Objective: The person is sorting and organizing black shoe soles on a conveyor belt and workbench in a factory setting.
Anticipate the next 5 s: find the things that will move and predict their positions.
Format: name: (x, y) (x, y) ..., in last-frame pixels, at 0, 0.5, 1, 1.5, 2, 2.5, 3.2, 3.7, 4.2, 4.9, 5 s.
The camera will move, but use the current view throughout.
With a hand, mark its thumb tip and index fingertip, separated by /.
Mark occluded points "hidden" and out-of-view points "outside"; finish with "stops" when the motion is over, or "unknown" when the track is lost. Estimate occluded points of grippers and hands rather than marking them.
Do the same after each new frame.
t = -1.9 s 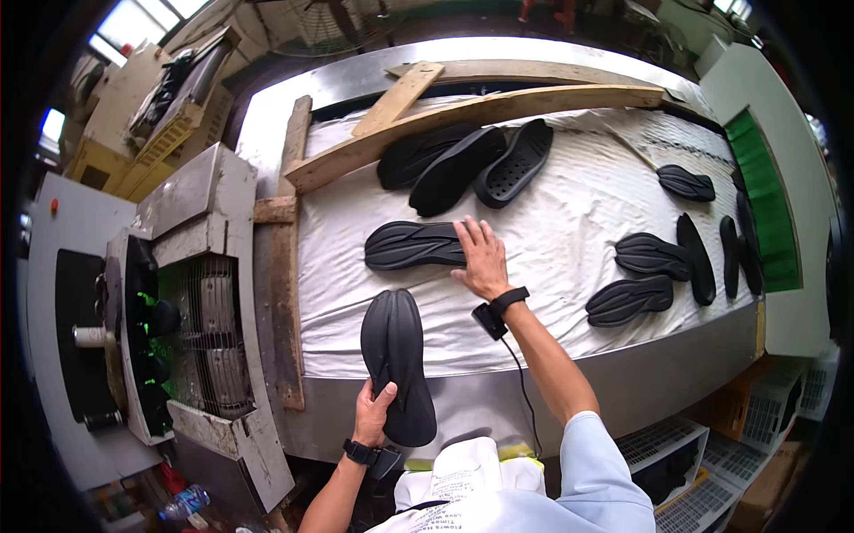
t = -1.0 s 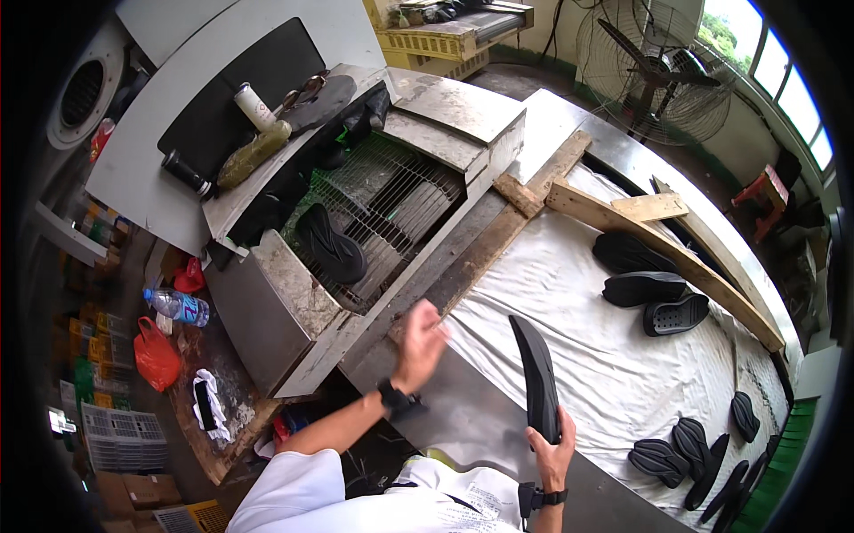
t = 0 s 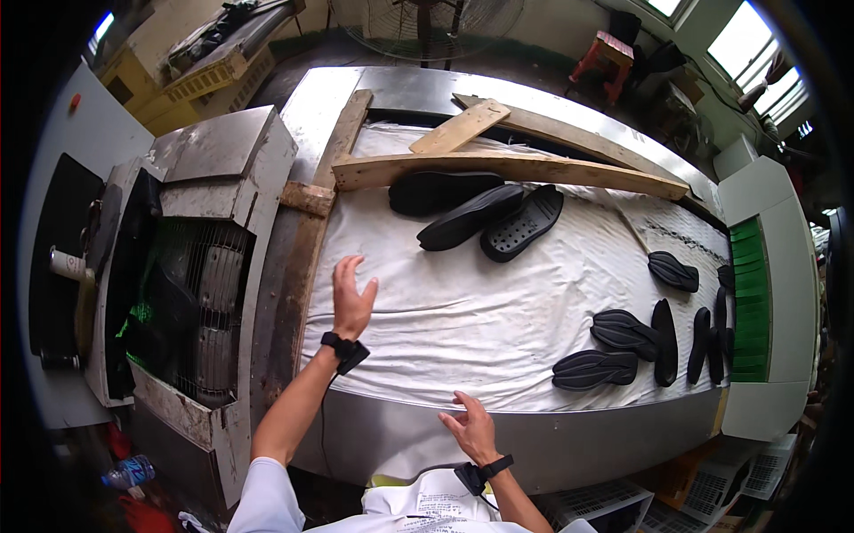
black shoe sole: (438, 191) (454, 186) (478, 202) (460, 398) (449, 472) (458, 447) (415, 483) (247, 416) (155, 339) hidden hidden
black shoe sole: (470, 217) (472, 211) (492, 224) (450, 444) (416, 497) (274, 454) (76, 446) (76, 446) (76, 446) hidden hidden
left hand: (372, 281)/(361, 259) (440, 219)/(408, 170) (452, 253)/(437, 233) (407, 422)/(392, 367) (372, 417)/(374, 413) (260, 395)/(274, 390) (215, 420)/(195, 393) (265, 423)/(270, 399) (176, 341)/(159, 341) outside outside
right hand: (440, 417)/(456, 395) (480, 411)/(492, 393) (476, 406)/(485, 393) (462, 444)/(493, 365) (442, 458)/(435, 453) (497, 410)/(493, 426) (467, 431)/(466, 447) (430, 455)/(423, 439) (433, 479)/(432, 475) outside outside

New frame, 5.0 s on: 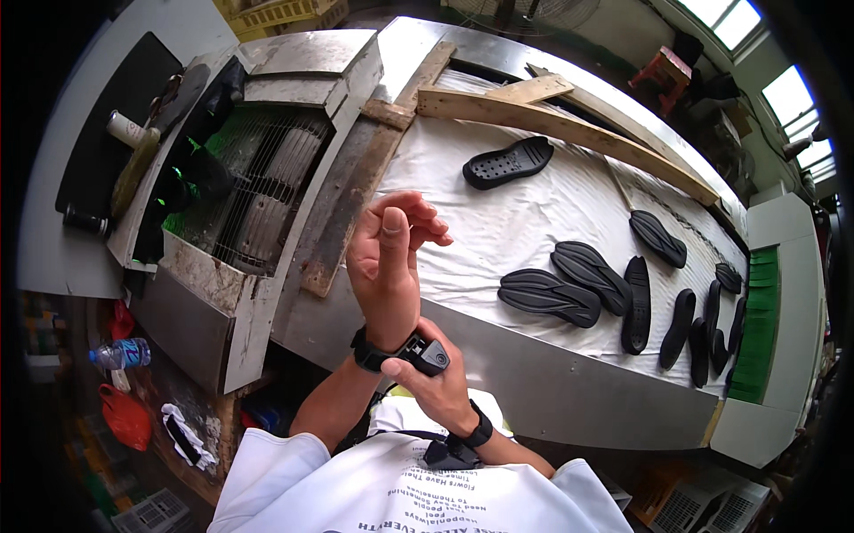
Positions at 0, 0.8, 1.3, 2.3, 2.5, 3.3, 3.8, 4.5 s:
black shoe sole: (507, 163) (507, 163) (507, 163) (507, 163) (507, 163) (507, 163) (507, 163) (483, 154)
black shoe sole: (550, 297) (550, 297) (550, 297) (506, 309) (510, 288) (205, 222) (205, 222) hidden
black shoe sole: (591, 276) (591, 276) (591, 276) (591, 276) (580, 274) (505, 273) (257, 187) (230, 175)
left hand: (388, 215)/(418, 201) (483, 214)/(509, 217) (479, 230)/(488, 230) (509, 317)/(500, 313) (492, 308)/(472, 285) (434, 299)/(415, 275) (259, 188)/(242, 192) (464, 169)/(471, 137)
right hand: (380, 366)/(392, 323) (442, 370)/(425, 338) (446, 358)/(436, 314) (547, 318)/(557, 286) (595, 306)/(608, 268) (506, 329)/(535, 288) (482, 345)/(498, 312) (525, 349)/(534, 335)

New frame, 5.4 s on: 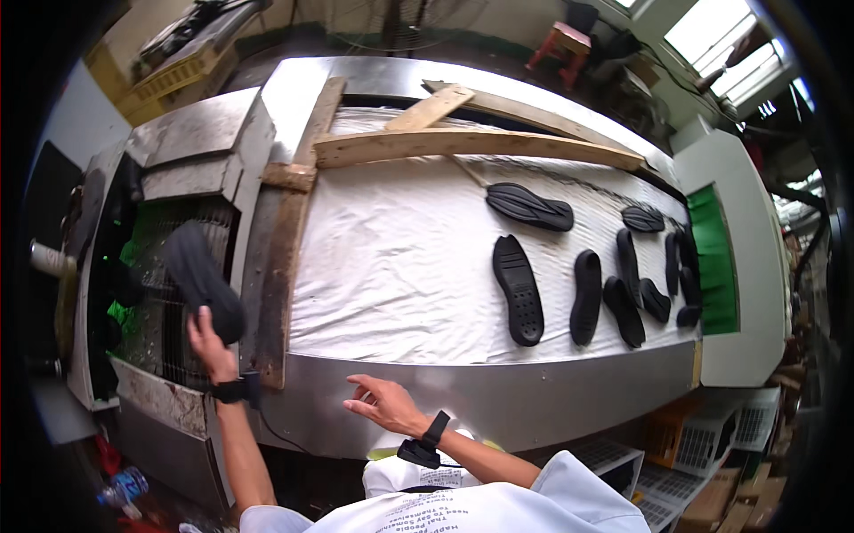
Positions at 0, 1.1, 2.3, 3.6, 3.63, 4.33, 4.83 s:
black shoe sole: (518, 289) (473, 330) (168, 343) hidden hidden hidden hidden
black shoe sole: (530, 207) (530, 207) (411, 357) hidden hidden hidden hidden
black shoe sole: (586, 296) (586, 296) (586, 296) (538, 297) (541, 299) (575, 337) (468, 384)
black shoe sole: (628, 266) (628, 266) (628, 266) (628, 266) (628, 266) (620, 274) (635, 343)
left hand: (202, 308)/(202, 300) (480, 341)/(469, 334) (218, 345)/(191, 339) (517, 366)/(517, 350) (525, 357)/(524, 341) (565, 365)/(561, 358) (465, 387)/(438, 377)
right hand: (351, 402)/(355, 377) (544, 259)/(558, 234) (434, 407)/(443, 366) (537, 330)/(540, 335) (539, 330)/(538, 338) (610, 318)/(615, 301) (677, 336)/(668, 327)

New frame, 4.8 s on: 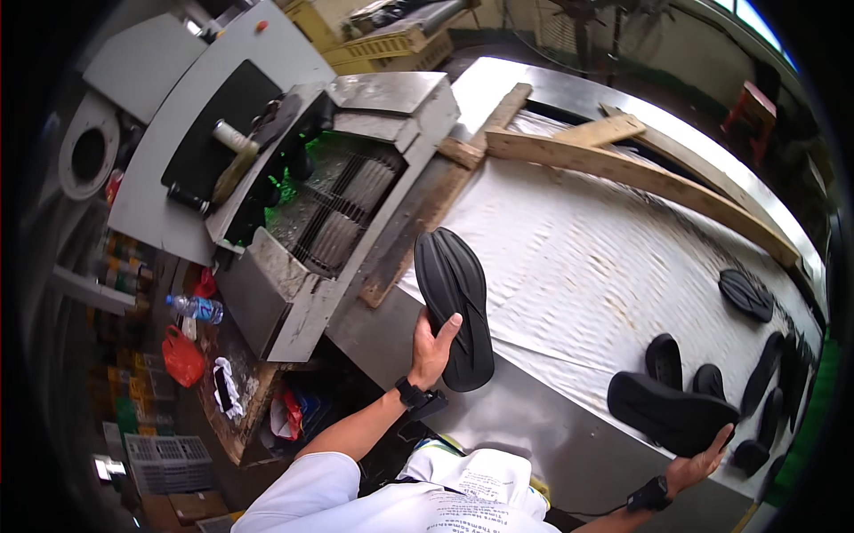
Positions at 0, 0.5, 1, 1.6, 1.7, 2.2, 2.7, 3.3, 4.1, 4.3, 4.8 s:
black shoe sole: (454, 306) (305, 226) (288, 220) hidden hidden hidden hidden hidden hidden hidden hidden
black shoe sole: (671, 413) (482, 374) (453, 338) (311, 202) (339, 193) hidden hidden hidden hidden hidden hidden
black shoe sole: (663, 364) (663, 364) (663, 364) (663, 364) (663, 364) (630, 368) (637, 386) (553, 351) (283, 237) stops
black shoe sole: (709, 382) (709, 382) (709, 382) (709, 382) (709, 382) (709, 382) (709, 382) (626, 385) (493, 389) (470, 397) (411, 259)
left hand: (455, 315)/(447, 302) (302, 221)/(286, 229) (421, 371)/(442, 341) (308, 203)/(294, 205) (342, 199)/(326, 191) (528, 395)/(535, 387) (583, 381)/(601, 368) (524, 357)/(513, 332) (387, 276)/(375, 253) (438, 366)/(448, 354) (384, 289)/(397, 283)
right hand: (721, 433)/(721, 421) (538, 364)/(541, 344) (476, 307)/(488, 279) (468, 362)/(478, 358) (507, 380)/(518, 377) (625, 398)/(643, 404) (661, 401)/(675, 392) (605, 418)/(644, 388) (486, 420)/(515, 377) (466, 425)/(469, 376) (500, 398)/(524, 377)

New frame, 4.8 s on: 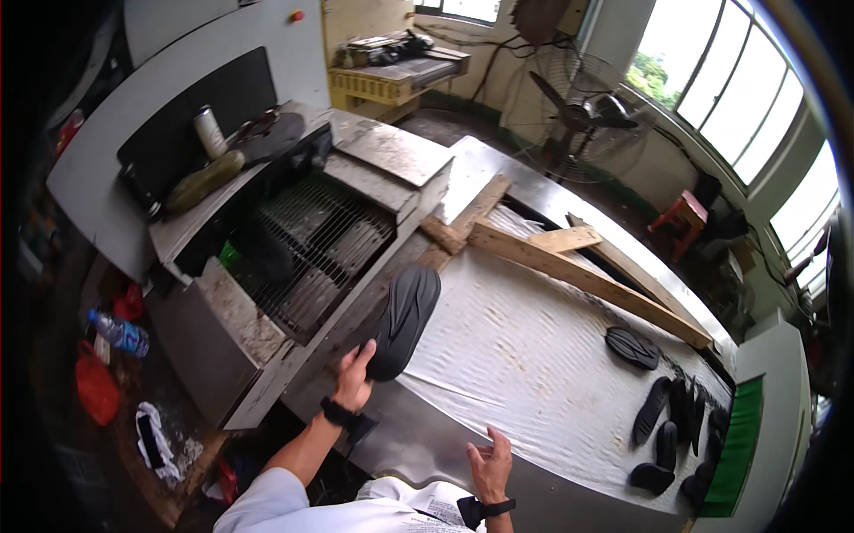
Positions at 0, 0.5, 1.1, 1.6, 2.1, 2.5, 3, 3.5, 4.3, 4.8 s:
black shoe sole: (404, 320) (294, 228) hidden hidden hidden hidden hidden hidden hidden hidden
black shoe sole: (651, 410) (651, 410) (651, 410) (644, 412) (611, 415) (592, 418) (605, 423) (388, 360) (292, 303) hidden
black shoe sole: (632, 348) (632, 348) (632, 348) (632, 348) (632, 348) (626, 347) (635, 436) (598, 462) (464, 400) hidden
left hand: (369, 343)/(379, 340) (325, 260)/(327, 261) (504, 483)/(502, 478) (588, 464)/(592, 444) (582, 439)/(578, 425) (567, 441)/(553, 429) (583, 433)/(570, 427) (358, 343)/(344, 339) (457, 403)/(448, 390) (375, 332)/(372, 326)
right hand: (466, 449)/(486, 431) (481, 467)/(497, 455) (609, 450)/(621, 450) (630, 434)/(623, 438) (634, 399)/(638, 391) (624, 354)/(629, 335) (624, 459)/(622, 443) (590, 487)/(593, 466) (490, 475)/(524, 436) (557, 505)/(576, 493)

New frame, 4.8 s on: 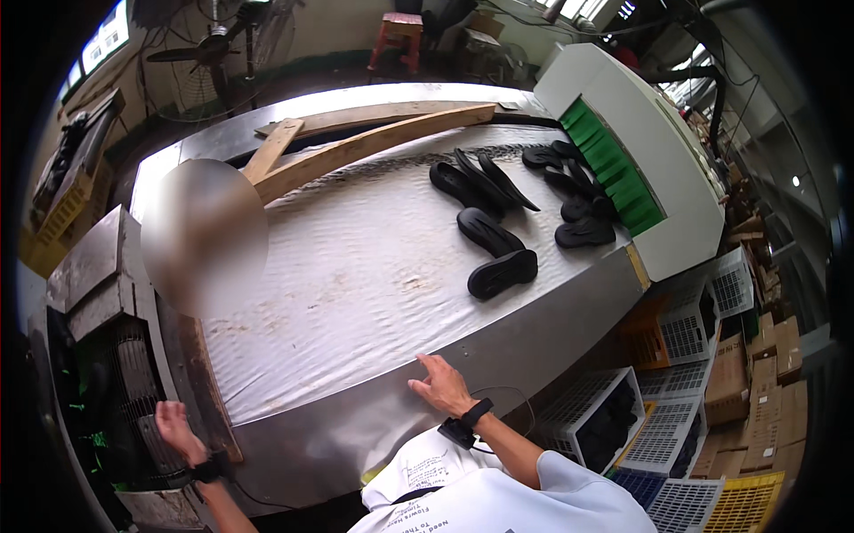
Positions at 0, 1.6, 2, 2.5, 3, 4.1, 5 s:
black shoe sole: (502, 273) (344, 360) (150, 465) (142, 508) hidden hidden hidden
black shoe sole: (488, 232) (499, 270) (428, 345) (387, 430) (130, 402) hidden hidden
black shoe sole: (482, 180) (482, 180) (482, 180) (482, 180) (482, 180) (448, 177) (316, 378)
left hand: (165, 417)/(163, 414) (351, 398)/(329, 400) (155, 467)/(164, 462) (375, 442)/(336, 418) (138, 424)/(148, 416) (467, 360)/(459, 357) (315, 393)/(300, 393)
right hand: (405, 383)/(412, 356) (507, 275)/(508, 277) (458, 343)/(455, 338) (414, 413)/(402, 391) (420, 382)/(416, 361) (451, 214)/(460, 189) (486, 334)/(479, 325)

